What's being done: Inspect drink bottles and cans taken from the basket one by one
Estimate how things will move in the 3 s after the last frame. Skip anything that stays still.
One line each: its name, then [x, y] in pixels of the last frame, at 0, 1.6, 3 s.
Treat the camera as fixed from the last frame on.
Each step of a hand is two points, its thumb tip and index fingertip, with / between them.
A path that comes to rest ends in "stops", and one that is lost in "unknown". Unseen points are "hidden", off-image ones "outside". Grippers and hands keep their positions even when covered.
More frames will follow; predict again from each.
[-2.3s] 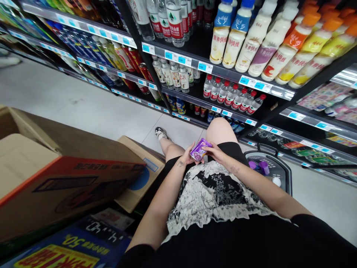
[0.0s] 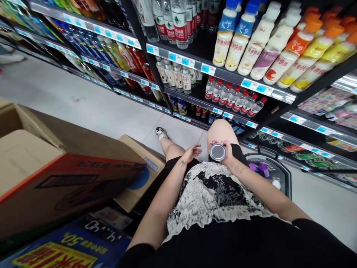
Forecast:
purple drink can: [218, 152] [223, 157] [210, 147]
left hand: [198, 144]/[201, 146] [214, 153]/[213, 155] [207, 145]/[206, 137]
right hand: [222, 141]/[216, 143] [225, 147]/[219, 148] [213, 151]/[216, 143]

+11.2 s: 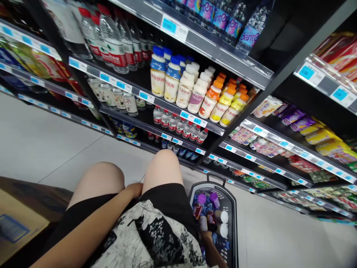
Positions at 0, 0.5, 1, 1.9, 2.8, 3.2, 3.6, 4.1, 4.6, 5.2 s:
white and yellow drink can: hidden [201, 230] [185, 224] [132, 202] [133, 200] [134, 199] [132, 188] [132, 192] [132, 190] [127, 183]

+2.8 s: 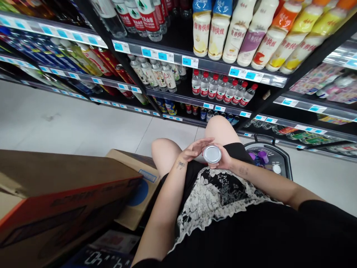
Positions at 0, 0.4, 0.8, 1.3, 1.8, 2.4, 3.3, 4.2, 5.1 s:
white and yellow drink can: [215, 153] [213, 153] [208, 146] [210, 148] [209, 147] [205, 141] [205, 153] [204, 153] [213, 151]
left hand: [199, 155]/[211, 141] [211, 164]/[216, 144] [214, 155]/[208, 139] [212, 154]/[211, 140] [213, 153]/[210, 140] [208, 147]/[199, 135] [210, 167]/[212, 145] [209, 168]/[211, 143] [209, 147]/[215, 139]

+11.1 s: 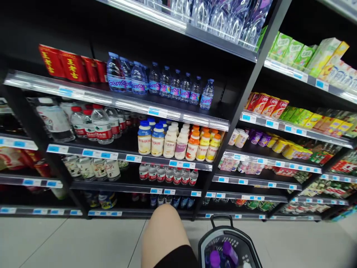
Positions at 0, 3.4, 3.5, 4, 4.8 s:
white and yellow drink can: hidden [205, 243] [191, 239] outside outside

